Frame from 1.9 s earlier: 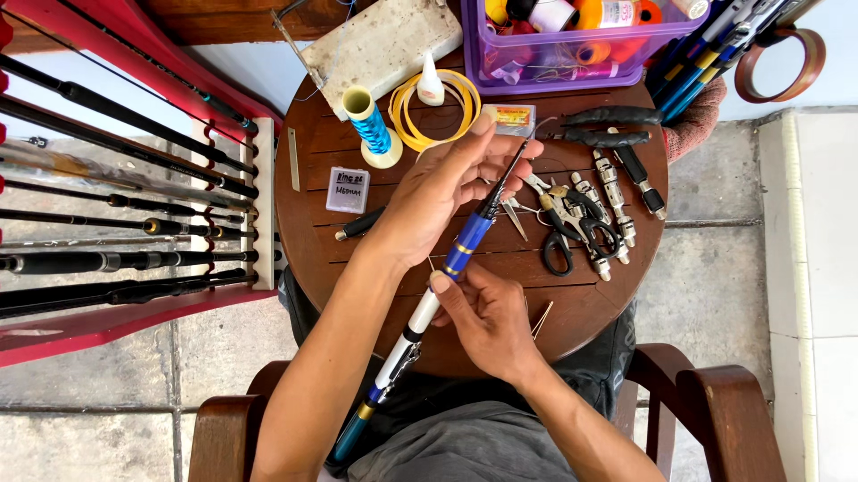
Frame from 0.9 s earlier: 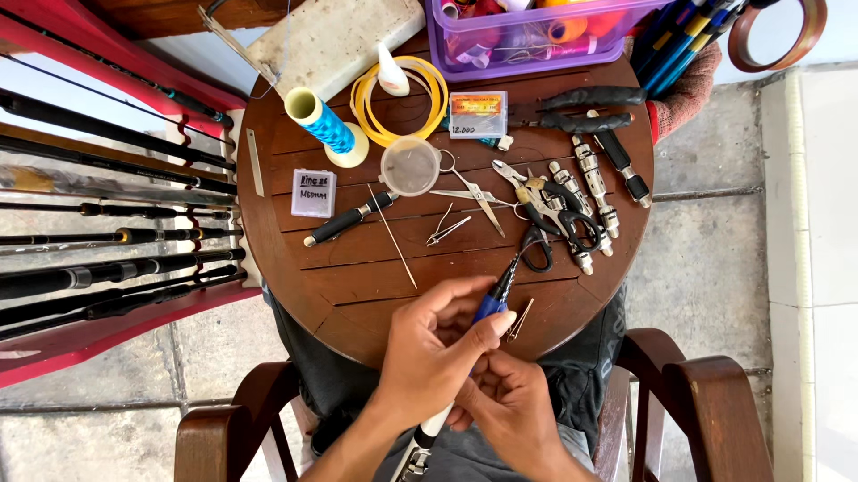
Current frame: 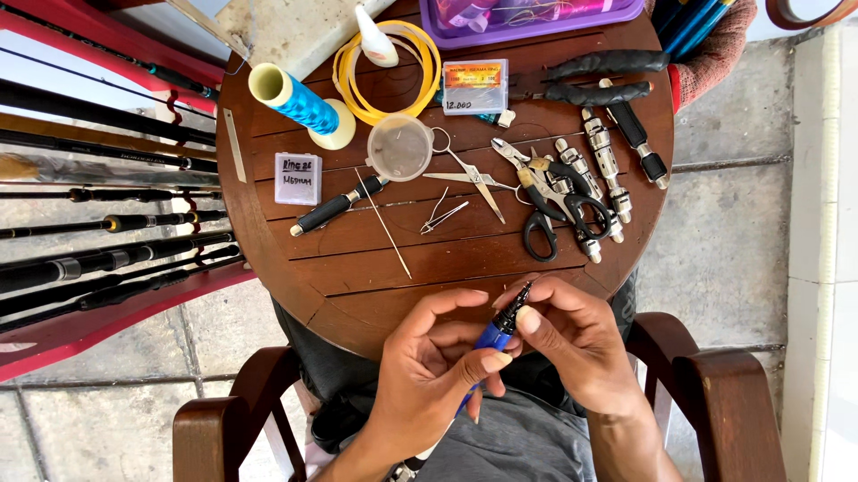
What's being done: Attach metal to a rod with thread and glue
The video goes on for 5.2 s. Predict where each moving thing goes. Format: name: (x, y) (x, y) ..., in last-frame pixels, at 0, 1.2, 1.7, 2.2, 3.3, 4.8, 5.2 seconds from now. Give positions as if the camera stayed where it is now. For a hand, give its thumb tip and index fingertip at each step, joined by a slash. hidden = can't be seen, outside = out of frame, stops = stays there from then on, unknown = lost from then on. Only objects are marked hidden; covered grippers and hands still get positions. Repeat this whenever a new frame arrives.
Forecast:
blue and white telescopic fishing rod: (485, 348) (478, 330) (480, 341) (464, 325) (336, 325) (374, 309) (367, 308)
silver nail clipper: (444, 214) (444, 214) (444, 214) (444, 214) (434, 212) (468, 249) (467, 254)
left hand: (501, 356)/(488, 299) (486, 340)/(489, 295) (483, 353)/(487, 308) (468, 338)/(469, 292) (340, 282)/(336, 236) (392, 319)/(380, 271) (386, 316)/(374, 268)
right hand: (527, 317)/(522, 308) (595, 161)/(588, 146) outside unknown

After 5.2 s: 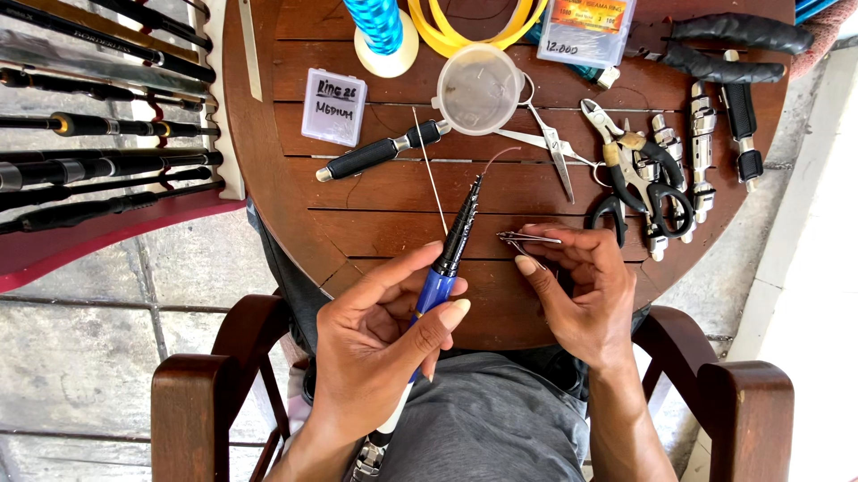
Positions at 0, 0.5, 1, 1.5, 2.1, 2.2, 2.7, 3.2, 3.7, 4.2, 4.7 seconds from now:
blue and white telescopic fishing rod: (432, 299) (433, 296) (434, 297) (439, 297) (440, 297) (439, 297) (440, 296) (445, 295) (441, 291) (446, 296) (450, 296)
silver nail clipper: (530, 240) (528, 239) (529, 238) (529, 238) (531, 234) (532, 234) (533, 234) (531, 132) (514, 124) (509, 121) (504, 125)
left hand: (458, 313)/(441, 250) (460, 311)/(442, 249) (460, 312)/(444, 250) (465, 313)/(450, 251) (464, 312)/(450, 251) (465, 312)/(450, 251) (465, 311)/(450, 249) (472, 307)/(461, 246) (467, 302)/(457, 246) (473, 307)/(462, 249) (477, 306)/(466, 250)
right hand: (521, 263)/(548, 239) (521, 262)/(548, 239) (523, 259)/(550, 239) (523, 260)/(550, 239) (526, 254)/(551, 237) (528, 253)/(552, 239) (531, 249)/(553, 236) (527, 151)/(569, 141) (509, 142)/(546, 128) (501, 143)/(535, 128) (498, 145)/(528, 131)

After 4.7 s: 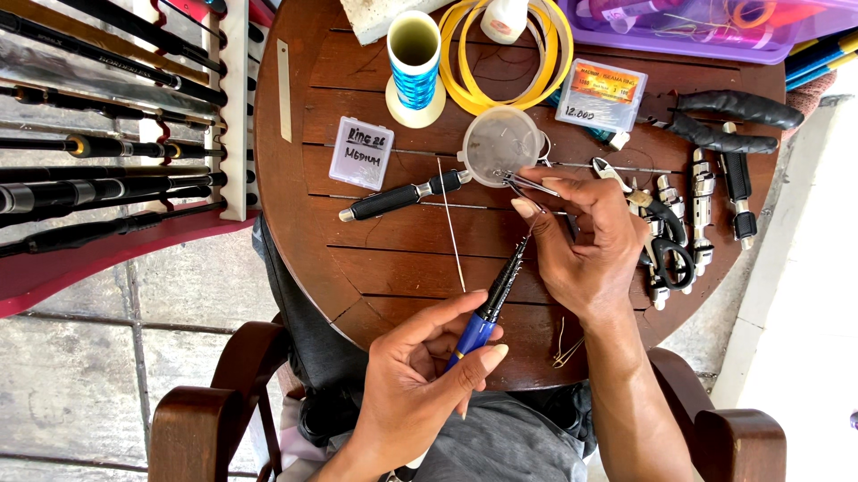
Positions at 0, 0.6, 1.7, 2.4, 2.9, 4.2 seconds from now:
blue and white telescopic fishing rod: (471, 341) (469, 341) (502, 376) (515, 374) (522, 364) (530, 366)
silver nail clipper: (531, 185) (529, 185) (605, 378) (621, 380) (657, 378) (639, 370)
left hand: (498, 353)/(486, 295) (495, 355)/(484, 296) (528, 384)/(536, 318) (544, 384)/(551, 333) (563, 366)/(558, 315) (580, 346)/(581, 321)
right hand: (521, 199)/(553, 191) (520, 199)/(551, 190) (600, 401)/(666, 395) (617, 401)/(685, 399) (666, 403)/(727, 402) (632, 401)/(705, 391)

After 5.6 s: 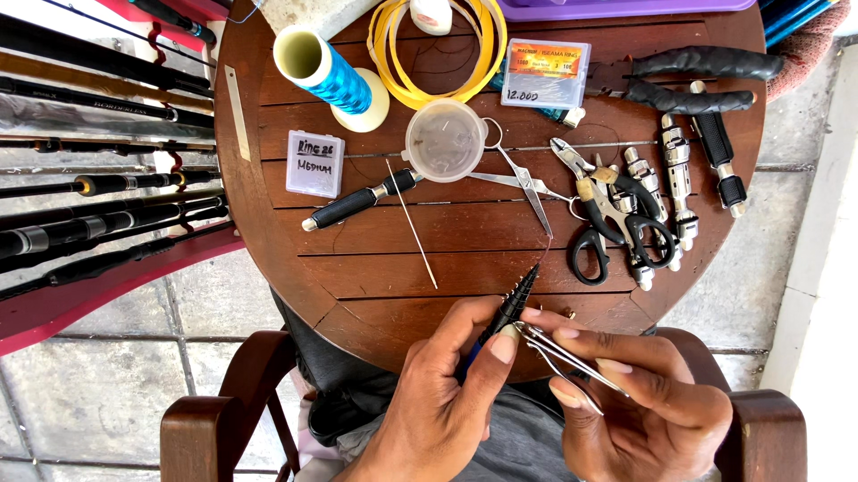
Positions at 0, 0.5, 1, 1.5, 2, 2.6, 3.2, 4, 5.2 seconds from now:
silver nail clipper: (568, 360) (569, 361) (570, 361) (584, 366) (584, 370) (581, 370) stops
right hand: (566, 389)/(630, 375) (564, 387)/(631, 378) (566, 391)/(634, 379) (584, 402)/(655, 385) (580, 405)/(656, 388) (576, 408)/(650, 389) (572, 404)/(642, 388) (569, 399)/(622, 378) (566, 400)/(626, 383)

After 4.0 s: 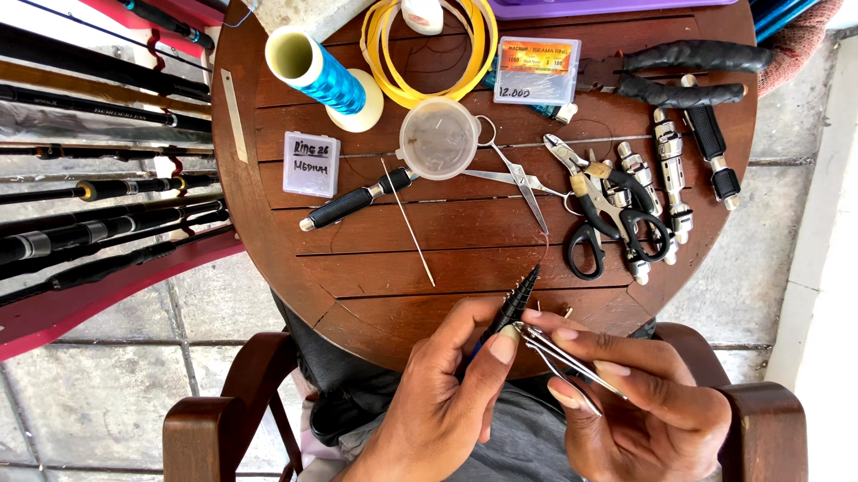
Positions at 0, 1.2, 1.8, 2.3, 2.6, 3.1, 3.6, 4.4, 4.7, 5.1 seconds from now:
silver nail clipper: (567, 361) (566, 362) (566, 362) (564, 363) (568, 363) (570, 364) (581, 366) (532, 332) (516, 317) (516, 317)
left hand: (508, 338)/(530, 321) (503, 337)/(533, 318) (505, 336)/(531, 322) (504, 337)/(531, 317) (505, 337)/(533, 320) (508, 338)/(533, 323) (516, 353)/(534, 322) (542, 373)/(519, 317) stops
right hand: (562, 391)/(612, 368) (559, 392)/(616, 373) (559, 392)/(605, 371) (558, 396)/(614, 376) (564, 398)/(625, 376) (566, 400)/(632, 381) (571, 406)/(656, 380) (522, 314)/(537, 304) (540, 315)/(535, 304) (555, 389)/(562, 351)

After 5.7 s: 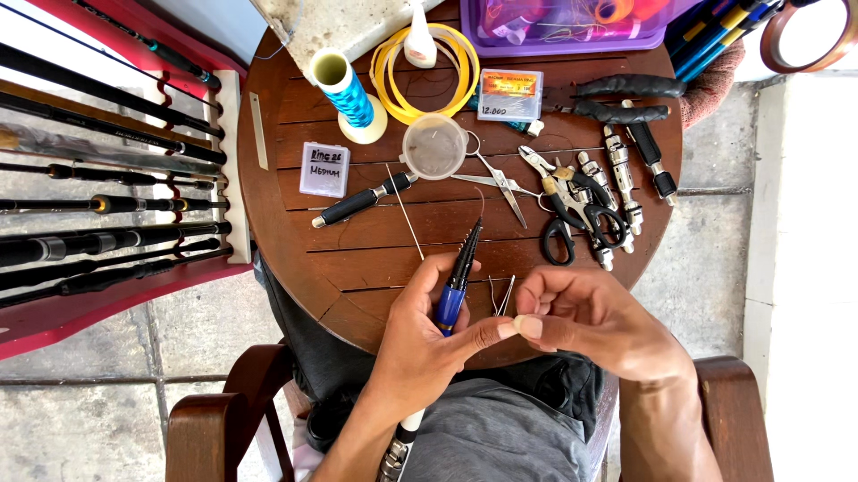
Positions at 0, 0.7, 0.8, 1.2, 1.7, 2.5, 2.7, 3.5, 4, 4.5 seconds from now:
blue and white telescopic fishing rod: (446, 316) (428, 307) (424, 304) (426, 305) (431, 306) (444, 332) (457, 337) (467, 344) stops
left hand: (512, 320)/(482, 273) (497, 320)/(457, 268) (492, 319)/(452, 265) (491, 317)/(453, 265) (498, 320)/(458, 266) (415, 266)/(466, 263) (430, 273)/(485, 269) (427, 265)/(500, 280) (424, 266)/(503, 287) (411, 266)/(493, 288)
right hand: (519, 325)/(527, 329) (522, 318)/(515, 319) (531, 312)/(524, 313) (515, 316)/(511, 313) (523, 307)/(518, 318) (527, 271)/(513, 260) (522, 263)/(496, 253) (513, 260)/(483, 265) (519, 268)/(484, 272) (506, 280)/(480, 278)

